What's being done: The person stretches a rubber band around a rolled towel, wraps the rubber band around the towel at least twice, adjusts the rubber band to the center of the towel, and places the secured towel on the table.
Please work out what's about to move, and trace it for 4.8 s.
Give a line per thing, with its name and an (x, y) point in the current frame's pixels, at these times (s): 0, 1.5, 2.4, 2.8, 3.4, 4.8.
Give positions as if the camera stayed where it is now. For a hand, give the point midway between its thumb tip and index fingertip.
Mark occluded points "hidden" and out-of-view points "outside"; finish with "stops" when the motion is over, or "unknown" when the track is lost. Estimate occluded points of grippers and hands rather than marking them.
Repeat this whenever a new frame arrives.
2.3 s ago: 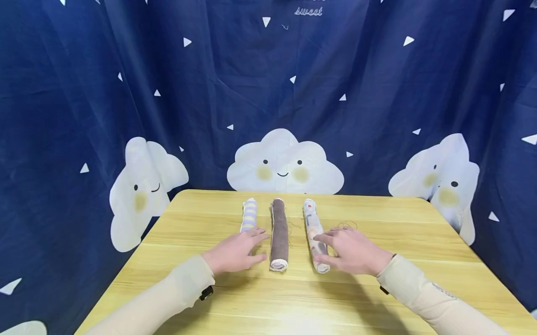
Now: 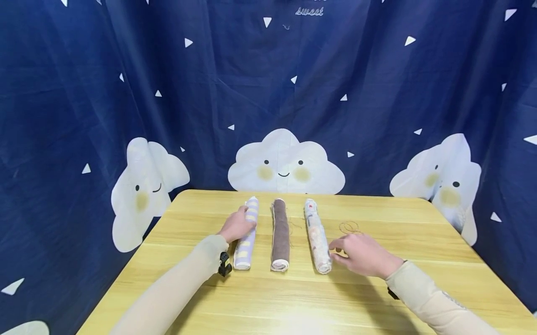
purple and yellow striped rolled towel: (248, 234) (256, 237) (268, 239) (272, 242) stops
left hand: (249, 215) (268, 222) (276, 232) (277, 237) (276, 240) (275, 241)
right hand: (330, 256) (342, 255) (364, 245) (359, 242) (362, 244) (352, 245)

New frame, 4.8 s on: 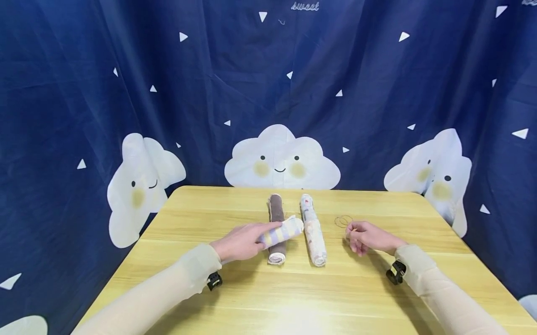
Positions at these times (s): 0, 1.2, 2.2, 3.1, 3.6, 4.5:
purple and yellow striped rolled towel: (267, 239) (267, 239) (271, 242) (276, 243) (279, 244) (282, 240)
thin brown rubber band: (348, 232) (340, 231) (323, 226) (312, 224) (308, 226) (299, 229)
left hand: (272, 235) (272, 234) (279, 237) (284, 239) (286, 241) (288, 235)
right hand: (347, 238) (340, 233) (322, 228) (307, 223) (302, 224) (294, 230)

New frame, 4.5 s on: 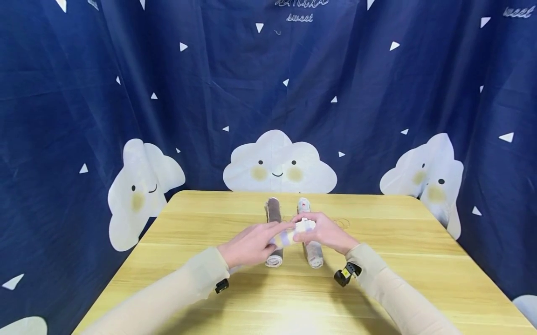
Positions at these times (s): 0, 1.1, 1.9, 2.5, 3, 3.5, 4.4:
purple and yellow striped rolled towel: (279, 241) (274, 237) (266, 234) (263, 232) (267, 230) (270, 224) (265, 232)
thin brown rubber band: (294, 230) hidden (292, 223) (287, 210) (296, 192) (296, 191) (282, 200)
left hand: (284, 236) (283, 233) (277, 212) (269, 203) (268, 199) (271, 195) (278, 201)
right hand: (290, 232) (293, 222) (283, 244) (283, 218) (310, 183) (310, 184) (288, 190)

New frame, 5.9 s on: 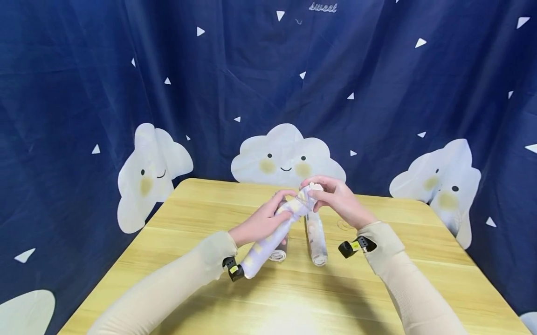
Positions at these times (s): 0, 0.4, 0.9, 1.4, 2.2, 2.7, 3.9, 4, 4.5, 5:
purple and yellow striped rolled towel: (279, 231) (280, 231) (278, 237) (287, 225) (288, 229) (276, 250) (278, 253) (279, 253) (279, 248) (292, 231)
left hand: (294, 204) (295, 208) (301, 211) (299, 220) (299, 228) (298, 229) (290, 233) (291, 232) (303, 226) (306, 225)
right hand: (304, 189) (304, 195) (300, 198) (302, 206) (302, 213) (302, 219) (303, 213) (302, 214) (303, 207) (307, 206)

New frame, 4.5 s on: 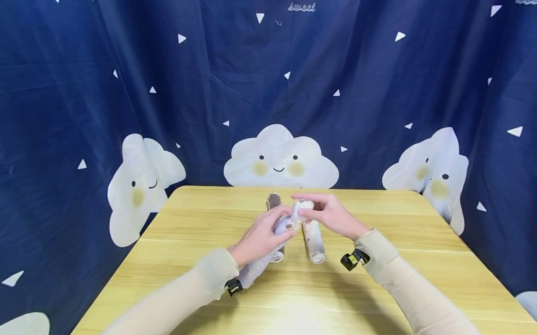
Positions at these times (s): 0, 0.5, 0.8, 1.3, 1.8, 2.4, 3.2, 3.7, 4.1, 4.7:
purple and yellow striped rolled towel: (272, 249) (284, 231) (288, 228) (295, 224) (276, 242) (275, 245) (295, 224) (297, 225) (284, 236) (274, 243)
left hand: (294, 225) (297, 224) (298, 221) (294, 235) (287, 233) (288, 226) (298, 225) (290, 237) (285, 241) (286, 232)

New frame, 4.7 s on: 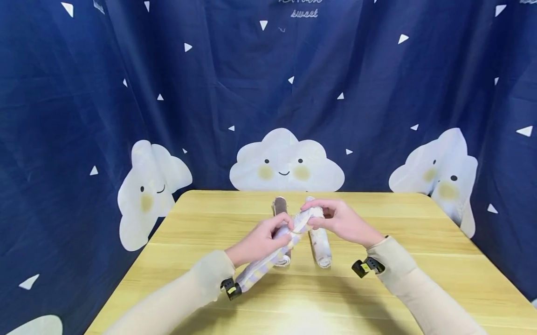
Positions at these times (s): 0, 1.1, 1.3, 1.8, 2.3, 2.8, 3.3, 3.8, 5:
purple and yellow striped rolled towel: (279, 246) (296, 227) (296, 226) (283, 243) (282, 246) (292, 233) (299, 226) (301, 228) (285, 242)

